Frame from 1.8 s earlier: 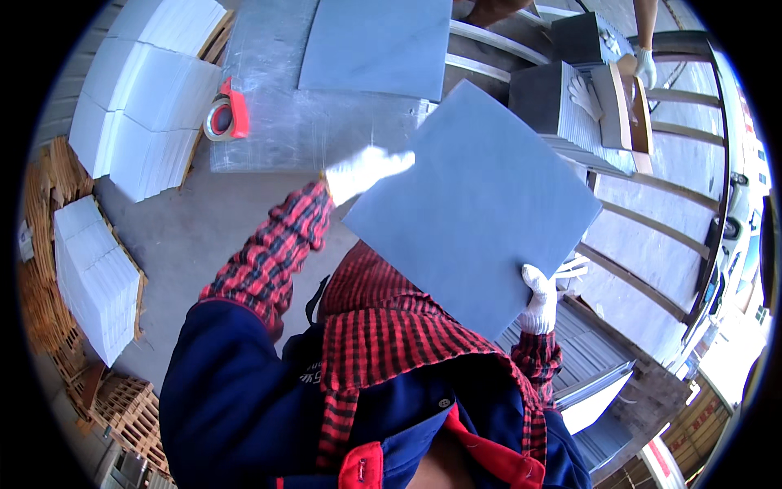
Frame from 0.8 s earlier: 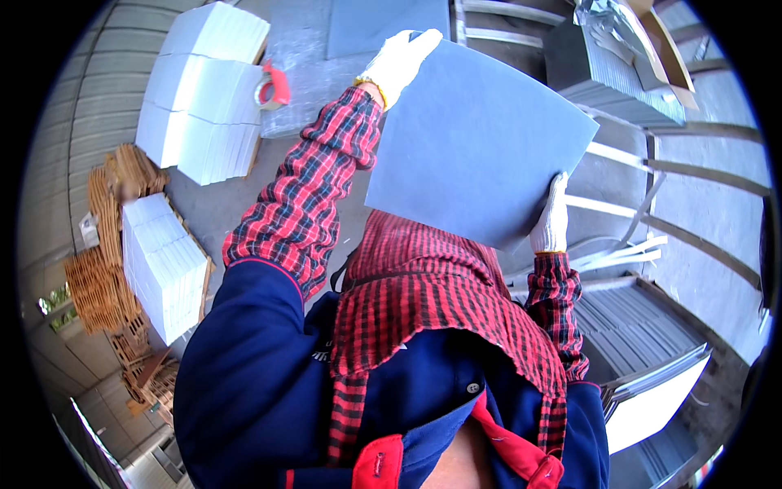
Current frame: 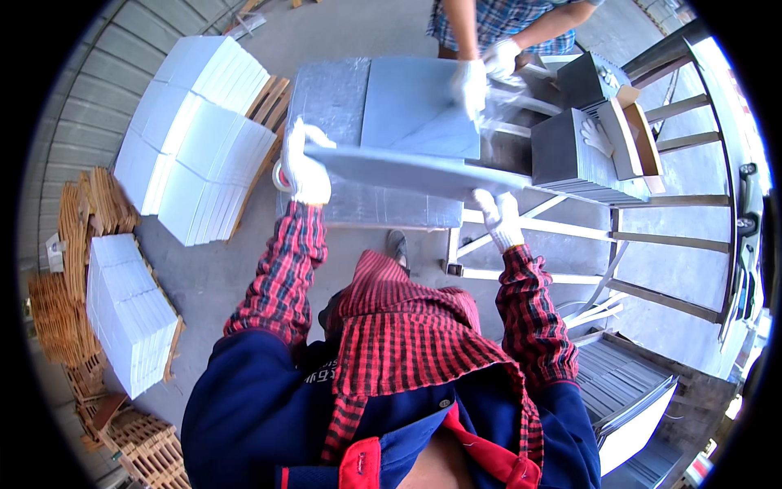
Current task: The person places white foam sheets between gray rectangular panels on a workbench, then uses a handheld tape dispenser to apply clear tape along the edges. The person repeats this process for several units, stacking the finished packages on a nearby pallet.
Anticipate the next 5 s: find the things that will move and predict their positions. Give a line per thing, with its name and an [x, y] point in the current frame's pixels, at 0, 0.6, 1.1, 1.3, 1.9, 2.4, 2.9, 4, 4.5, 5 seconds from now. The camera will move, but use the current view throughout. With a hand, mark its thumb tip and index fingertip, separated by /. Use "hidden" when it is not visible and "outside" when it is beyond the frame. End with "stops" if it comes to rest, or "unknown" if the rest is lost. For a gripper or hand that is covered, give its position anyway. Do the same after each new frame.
gray square panel: [415, 171] [374, 181] [323, 151] [325, 149] [347, 120] [340, 127] [332, 208] [381, 82] [371, 91] [374, 84]
left hand: [293, 126]/[312, 138] [273, 136]/[289, 130] [228, 113]/[245, 110] [231, 105]/[252, 99] [250, 68]/[271, 67] [240, 76]/[267, 74] [255, 175]/[263, 170] [328, 102]/[328, 95] [328, 114]/[328, 104] [325, 111]/[322, 106]
right hand: [476, 195]/[480, 188] [433, 191]/[452, 157] [384, 134]/[391, 135] [389, 124]/[396, 126] [417, 67]/[428, 68] [415, 79]/[423, 76] [437, 210]/[421, 207] [470, 90]/[470, 98] [462, 128]/[463, 133] [456, 122]/[459, 127]

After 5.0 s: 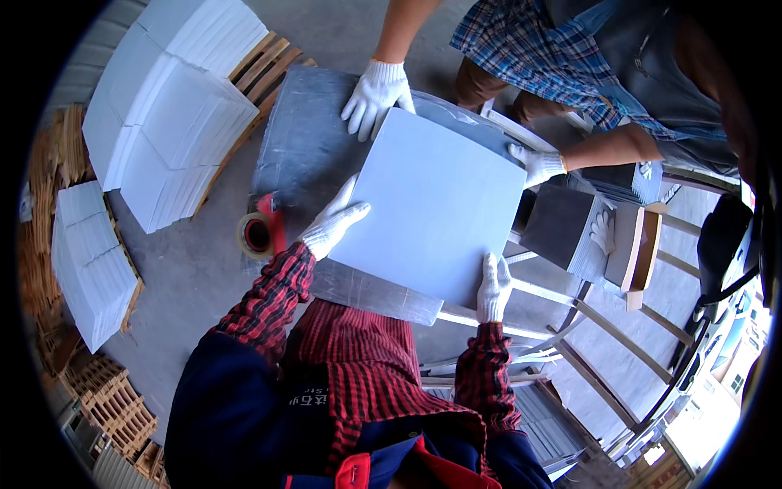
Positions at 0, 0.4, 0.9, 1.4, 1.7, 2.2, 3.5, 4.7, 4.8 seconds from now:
gray square panel: [434, 202] [434, 185] [429, 181] [436, 177] [433, 180] [431, 180] [427, 164] [434, 175] [434, 175]
left hand: [367, 205]/[359, 178] [372, 187]/[358, 164] [340, 249]/[332, 191] [348, 229]/[340, 198] [345, 226]/[337, 194] [382, 334]/[380, 317] [402, 113]/[382, 72] [397, 101]/[384, 76] [397, 101]/[385, 76]
right hand: [490, 256]/[488, 250] [492, 226]/[489, 226] [486, 236]/[511, 229] [452, 262]/[477, 250] [451, 260]/[477, 248] [441, 360]/[443, 354] [488, 217]/[513, 232] stops

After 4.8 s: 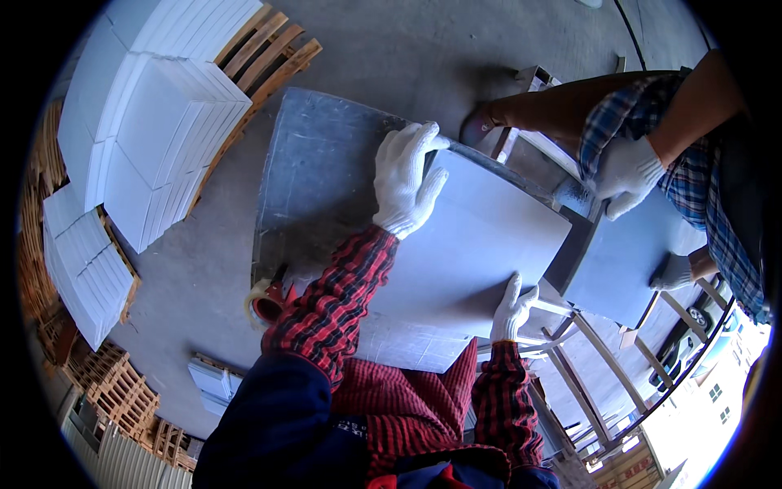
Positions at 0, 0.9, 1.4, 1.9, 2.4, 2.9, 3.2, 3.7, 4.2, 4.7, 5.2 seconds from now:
gray square panel: [470, 244] [448, 284] [448, 284] hidden hidden hidden hidden hidden hidden hidden hidden
loose white work glove: [615, 271] [615, 271] [615, 271] [610, 270] [580, 278] [571, 213] [539, 264] [543, 231] [585, 304] [609, 282] [609, 282]
left hand: [445, 167]/[433, 129] [393, 210]/[390, 178] [491, 369]/[498, 365] [479, 354]/[484, 349] [457, 353]/[457, 354] [450, 352]/[451, 353] [451, 356]/[451, 354] [454, 354]/[453, 354] stops
right hand: [516, 276]/[536, 286] [504, 261]/[528, 267] [529, 298]/[535, 296] [596, 278]/[616, 270] [578, 276]/[581, 271] [558, 227]/[559, 220] [533, 266]/[534, 256] [531, 239]/[533, 234] [581, 308]/[579, 301] [577, 272]/[591, 272] [570, 263]/[581, 263]

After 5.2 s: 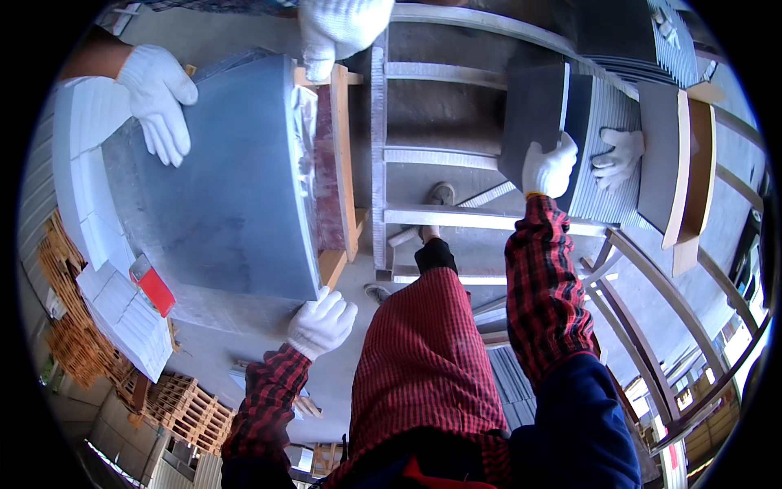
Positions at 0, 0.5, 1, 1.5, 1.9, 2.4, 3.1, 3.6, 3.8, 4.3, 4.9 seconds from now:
gray square panel: [534, 122] [529, 188] [422, 449] [326, 430] [288, 424] [280, 393] [261, 399] [254, 398] [245, 410] stops
left hand: [348, 314]/[343, 315] [350, 313]/[352, 303] [347, 398]/[356, 347] [253, 375]/[271, 357] [230, 400]/[243, 384] [192, 403]/[205, 367] [215, 388]/[197, 370] [209, 390]/[203, 382] [199, 392]/[201, 377] [200, 394]/[203, 368] [201, 389]/[205, 365]
right hand: [539, 145]/[560, 139] [561, 207]/[557, 206] [483, 443]/[483, 430] [404, 443]/[406, 416] [368, 420]/[363, 399] [334, 403]/[332, 377] [324, 388]/[336, 368] [283, 356]/[279, 324] [273, 353]/[265, 323] [221, 394]/[206, 382] [223, 384]/[207, 368]

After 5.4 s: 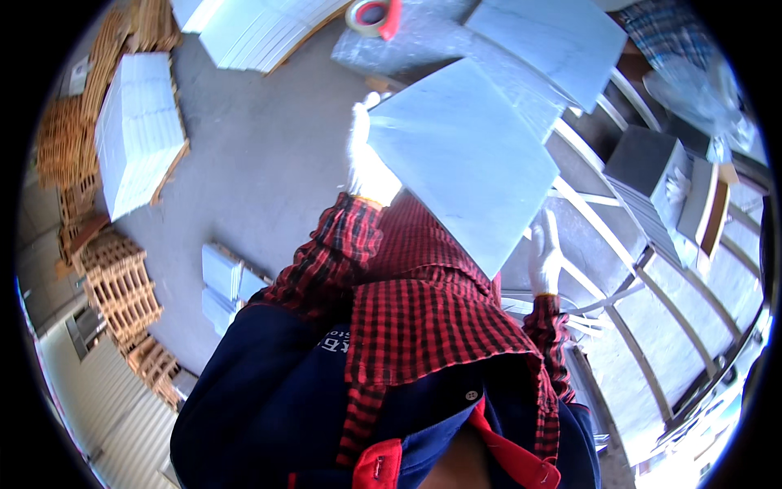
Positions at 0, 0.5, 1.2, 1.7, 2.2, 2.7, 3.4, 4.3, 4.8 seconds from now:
gray square panel: [467, 159] [491, 165] [555, 102] [535, 97] [533, 90] [522, 98] [574, 84] [569, 58] [565, 31]
left hand: [355, 108]/[379, 96] [379, 72]/[413, 72] [459, 22]/[465, 28] [453, 31]/[455, 44] [452, 26]/[452, 37] [449, 34]/[451, 42] [471, 1]/[481, 9] [522, 21]/[504, 29] [508, 2]/[483, 1]
right hand: [534, 227]/[549, 207] [542, 189]/[543, 172] [571, 173]/[570, 171] [564, 161]/[565, 152] [563, 156]/[564, 146] [555, 151]/[555, 146] [569, 170]/[574, 161] [586, 159]/[584, 151] [611, 104]/[593, 107]

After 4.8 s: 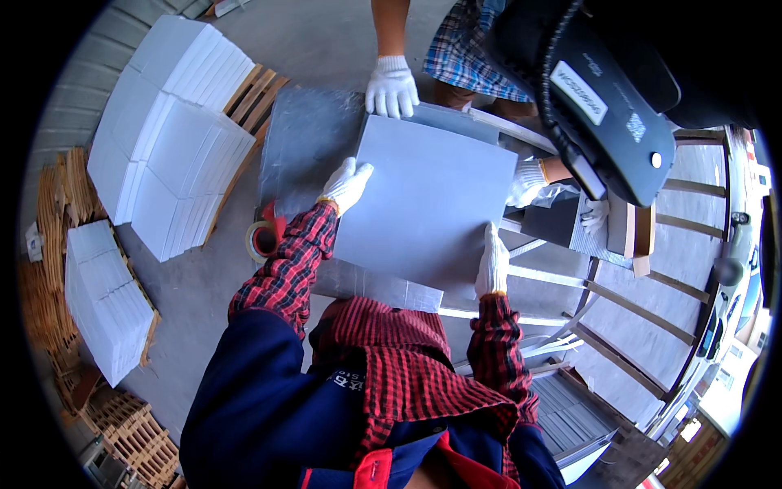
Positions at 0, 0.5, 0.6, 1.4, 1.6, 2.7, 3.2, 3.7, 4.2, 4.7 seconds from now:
gray square panel: [424, 202] [422, 186] [421, 188] [443, 166] [429, 178] [416, 175] stops
left hand: [370, 167]/[351, 163] [367, 155]/[352, 151] [366, 156]/[352, 150] [388, 135]/[372, 122] [352, 146]/[339, 143] [340, 241]/[324, 188] [355, 237]/[320, 201] [418, 284]/[408, 268] [425, 274]/[406, 263] [373, 261]/[363, 263]
right hand: [492, 228]/[477, 233] [491, 205]/[475, 215] [490, 211]/[472, 220] [486, 197]/[483, 205] [481, 193]/[477, 197] [467, 217]/[461, 222] [482, 252]/[479, 245] [473, 372]/[474, 369] [529, 318]/[528, 316] [587, 210]/[603, 212]

